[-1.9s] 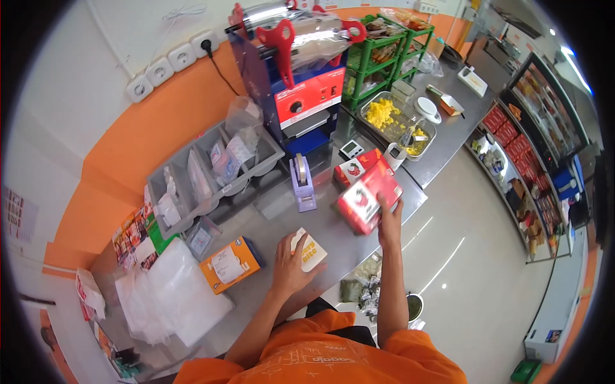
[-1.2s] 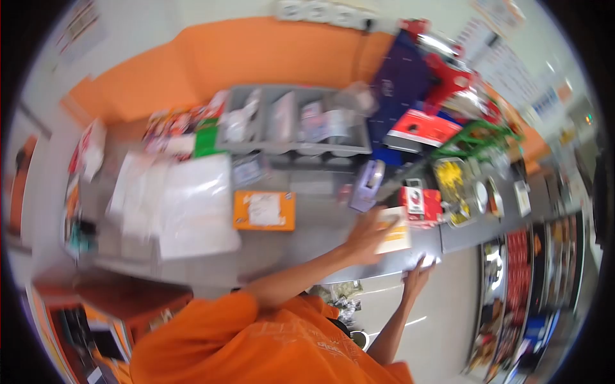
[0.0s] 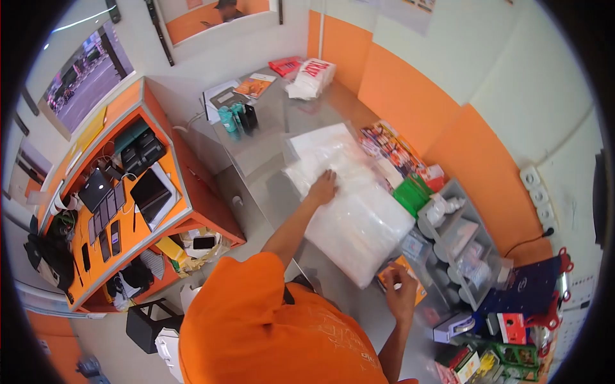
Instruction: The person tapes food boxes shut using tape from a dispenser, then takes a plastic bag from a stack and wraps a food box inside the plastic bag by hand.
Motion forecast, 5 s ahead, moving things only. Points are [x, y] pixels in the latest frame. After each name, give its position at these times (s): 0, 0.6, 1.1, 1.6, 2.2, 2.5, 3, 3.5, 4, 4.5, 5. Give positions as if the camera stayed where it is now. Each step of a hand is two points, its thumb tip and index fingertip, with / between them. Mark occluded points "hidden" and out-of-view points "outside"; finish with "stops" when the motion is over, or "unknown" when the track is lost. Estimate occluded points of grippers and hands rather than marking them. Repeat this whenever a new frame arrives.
clear plastic bag: hidden hidden [332, 171] [325, 165] [343, 182] [343, 180] [324, 169] [338, 218] [341, 236] [345, 231] [354, 231]
left hand: [333, 184]/[334, 174] [325, 179]/[320, 171] [338, 160]/[336, 153] [334, 150]/[334, 146] [332, 158]/[335, 158] [328, 148]/[333, 147] [302, 168]/[309, 167] [306, 176]/[312, 180] [319, 179]/[326, 193] [312, 169]/[317, 183] [311, 168]/[316, 176]
right hand: [386, 272]/[390, 267] [365, 297]/[366, 293] [359, 272]/[362, 268] [359, 271]/[362, 267] [360, 277]/[363, 276] [355, 280]/[358, 278] [361, 240]/[368, 228] [384, 247]/[387, 240] [387, 253]/[360, 236] [380, 258]/[375, 246] [386, 270]/[387, 266]

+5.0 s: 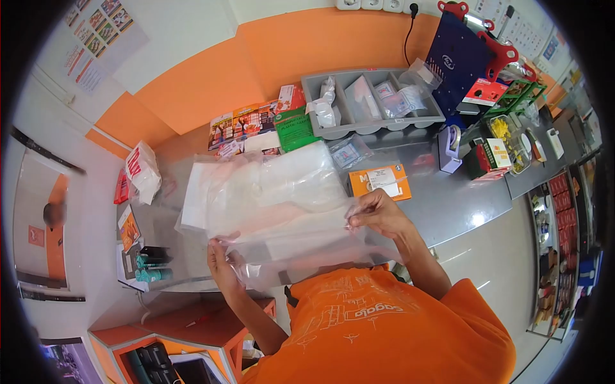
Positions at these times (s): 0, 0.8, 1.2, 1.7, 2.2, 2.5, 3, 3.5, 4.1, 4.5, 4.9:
clear plastic bag: [293, 230] [281, 227] [305, 223] [312, 217] [313, 210] [318, 186] [319, 216] [369, 185] [391, 178] [321, 199] [298, 226]
left hand: [212, 240]/[222, 237] [304, 252]/[304, 246] [282, 246]/[279, 235] [276, 248]/[277, 241] [338, 254]/[342, 240] [319, 244]/[317, 228] [333, 253]/[330, 245] [320, 253]/[321, 234] [314, 259]/[312, 251] [309, 242]/[303, 224] [271, 262]/[266, 251]
right hand: [351, 217]/[348, 214] [309, 255]/[306, 250] [340, 211]/[344, 202] [353, 195]/[358, 183] [323, 212]/[324, 193] [359, 176]/[329, 179] [303, 214]/[296, 197] [364, 157]/[377, 135] [394, 140]/[403, 111] [304, 220]/[303, 194] [322, 139]/[315, 140]

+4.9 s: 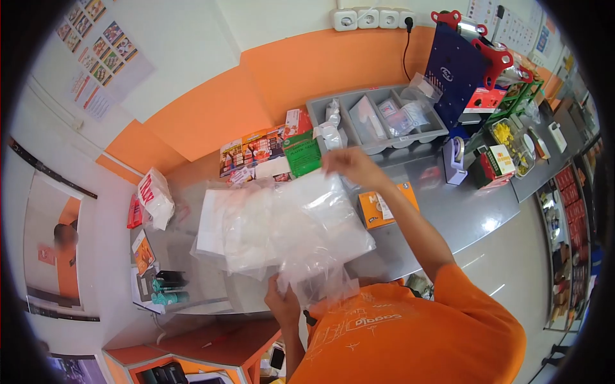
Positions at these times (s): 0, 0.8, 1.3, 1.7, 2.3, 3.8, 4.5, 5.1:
orange food box with receipt: [388, 204] [388, 204] [388, 204] [388, 204] [388, 204] [388, 204] [397, 210] [453, 245]
clear plastic bag: [312, 250] [315, 251] [314, 256] [311, 254] [310, 252] [379, 248] [367, 254] [431, 237]
white wrapped cutlery packet: hidden [333, 130] [333, 129] [346, 125] [343, 127] [349, 260] hidden hidden
left hand: [288, 285]/[283, 274] [289, 278]/[285, 268] [290, 286]/[287, 272] [291, 284]/[288, 270] [293, 286]/[289, 272] [331, 269]/[342, 247] [336, 273]/[328, 269] [413, 211]/[409, 199]
right hand: [331, 166]/[324, 167] [334, 133]/[333, 131] [341, 141]/[340, 138] [343, 106]/[343, 106] [339, 101]/[341, 100] [362, 289]/[350, 268] [414, 218]/[423, 222] [470, 256]/[455, 255]

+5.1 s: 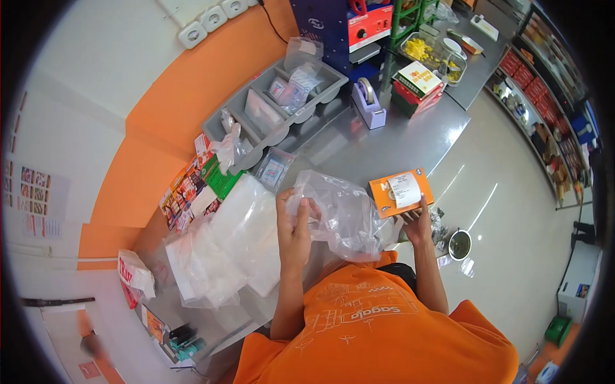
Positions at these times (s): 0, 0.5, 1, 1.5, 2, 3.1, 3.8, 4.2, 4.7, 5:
orange food box with receipt: [401, 192] [409, 233] [345, 219] [338, 190] [349, 187] [337, 169] [348, 180] [349, 170] [354, 170] [355, 171]
clear plastic bag: [341, 216] [337, 216] [309, 207] [327, 187] [353, 200] [345, 167] [350, 176] [341, 173] [341, 177] [337, 187]
left hand: [304, 201]/[298, 189] [322, 217]/[307, 193] [311, 248]/[312, 240] [260, 238]/[242, 194] [323, 211]/[337, 206] [289, 185]/[264, 175] [339, 187]/[325, 179] [342, 159]/[329, 151] [365, 198]/[334, 168] [358, 198]/[339, 180]
right hand: [426, 196]/[411, 199] [432, 199]/[412, 200] [362, 197]/[345, 198] [368, 177]/[351, 171] [375, 184]/[360, 179] [397, 116]/[392, 110] [375, 178]/[354, 157] [360, 195]/[340, 173] [338, 187]/[323, 175] [343, 196]/[321, 184]

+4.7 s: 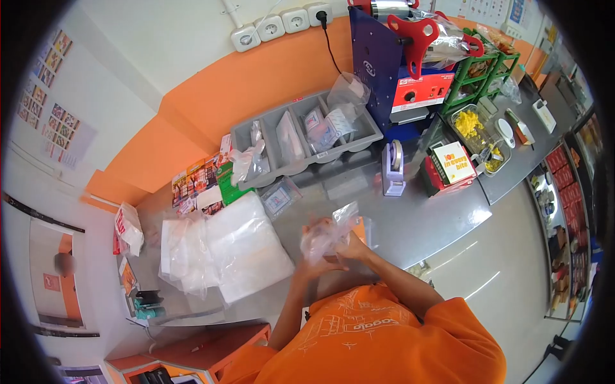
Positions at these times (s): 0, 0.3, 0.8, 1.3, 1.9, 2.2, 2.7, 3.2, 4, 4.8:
orange food box with receipt: [348, 233] [348, 235] [339, 238] [329, 240] [313, 223] [329, 238] [324, 221] stops
clear plastic bag: [332, 236] [325, 243] [322, 241] [324, 216] [311, 206] [333, 224] [333, 222] [333, 232] [322, 231] [324, 224]
left hand: [346, 264]/[330, 225] [341, 259]/[332, 235] [341, 248]/[333, 230] [332, 219]/[324, 208] [315, 206]/[312, 197] [328, 223]/[327, 211] [333, 231]/[326, 218] [337, 249]/[319, 223] [322, 233]/[324, 229] [322, 230]/[320, 224]
right hand: [324, 245]/[317, 227] [323, 257]/[308, 238] [331, 257]/[317, 222] [341, 271]/[351, 236] [338, 242]/[348, 230] [350, 220]/[349, 214] [350, 261]/[348, 259] [355, 135]/[356, 132] [359, 136]/[360, 133] [347, 133]/[348, 132]

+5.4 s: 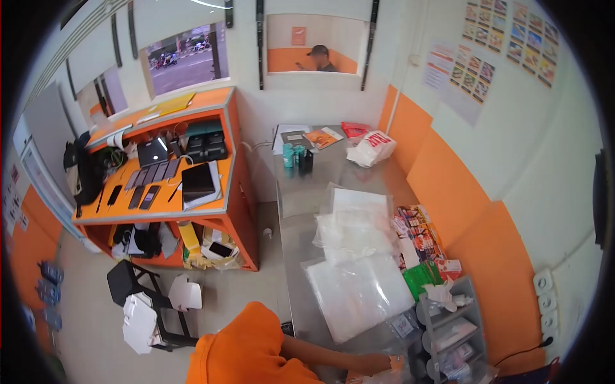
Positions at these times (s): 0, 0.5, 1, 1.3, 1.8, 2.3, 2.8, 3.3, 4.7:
clear plastic bag: [382, 374] [384, 374] [383, 379] [380, 374] [370, 382] [385, 369] [392, 361] [389, 361] [376, 363]
thin white zip tie: hidden hidden hidden [409, 376] [395, 375] [396, 375] [377, 374] [380, 375] [383, 376]
right hand: [441, 378]/[444, 379] [441, 377]/[446, 378] outside outside [380, 378]/[386, 374] [383, 383]/[389, 380] [361, 381]/[372, 377] [380, 379]/[377, 377] [380, 378]/[380, 377]

